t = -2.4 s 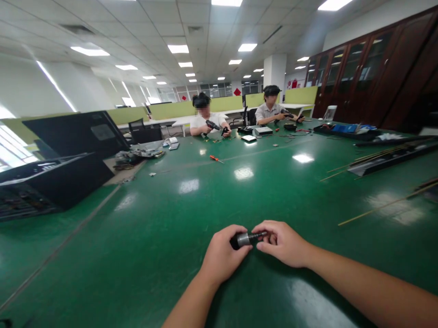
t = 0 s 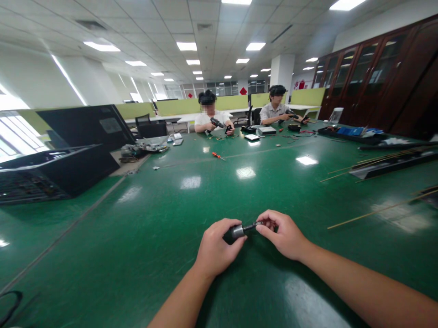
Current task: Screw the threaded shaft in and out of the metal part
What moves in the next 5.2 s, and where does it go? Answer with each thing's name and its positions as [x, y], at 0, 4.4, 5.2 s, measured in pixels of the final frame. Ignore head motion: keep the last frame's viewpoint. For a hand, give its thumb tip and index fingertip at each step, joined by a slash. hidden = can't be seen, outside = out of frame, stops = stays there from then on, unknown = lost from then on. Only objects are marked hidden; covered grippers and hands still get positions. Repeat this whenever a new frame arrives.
silver and black cylindrical metal part: [235, 233] hidden [230, 249]
dark threaded shaft: [252, 227] hidden [249, 243]
right hand: [257, 227]/[257, 226] [256, 266]/[245, 238] [255, 258]/[245, 239]

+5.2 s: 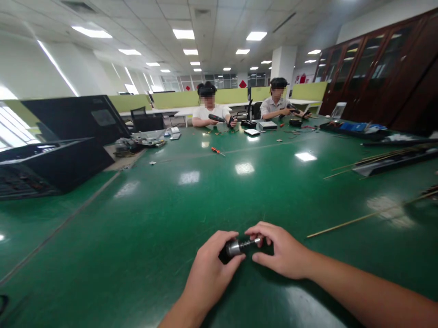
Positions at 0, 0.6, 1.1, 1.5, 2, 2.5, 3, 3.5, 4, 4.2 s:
silver and black cylindrical metal part: [231, 250] [232, 254] [231, 252] [231, 252] [229, 252] [225, 248] [224, 247] stops
left hand: [239, 257]/[240, 239] [239, 257]/[243, 245] [238, 256]/[242, 244] [238, 257]/[241, 244] [238, 256]/[240, 243] [232, 252]/[236, 240] stops
right hand: [257, 259]/[246, 239] [253, 254]/[251, 252] [254, 253]/[252, 252] [253, 252]/[252, 252] [254, 252]/[253, 251] [255, 249]/[253, 247] [254, 247]/[252, 246] [254, 245]/[252, 244] stops

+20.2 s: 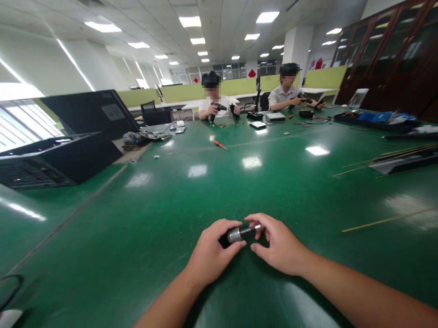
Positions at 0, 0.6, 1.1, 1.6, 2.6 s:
right hand: [257, 246]/[246, 223] [251, 242]/[247, 239] [250, 239]/[247, 238] [250, 240]/[248, 239] [252, 245]/[246, 241]

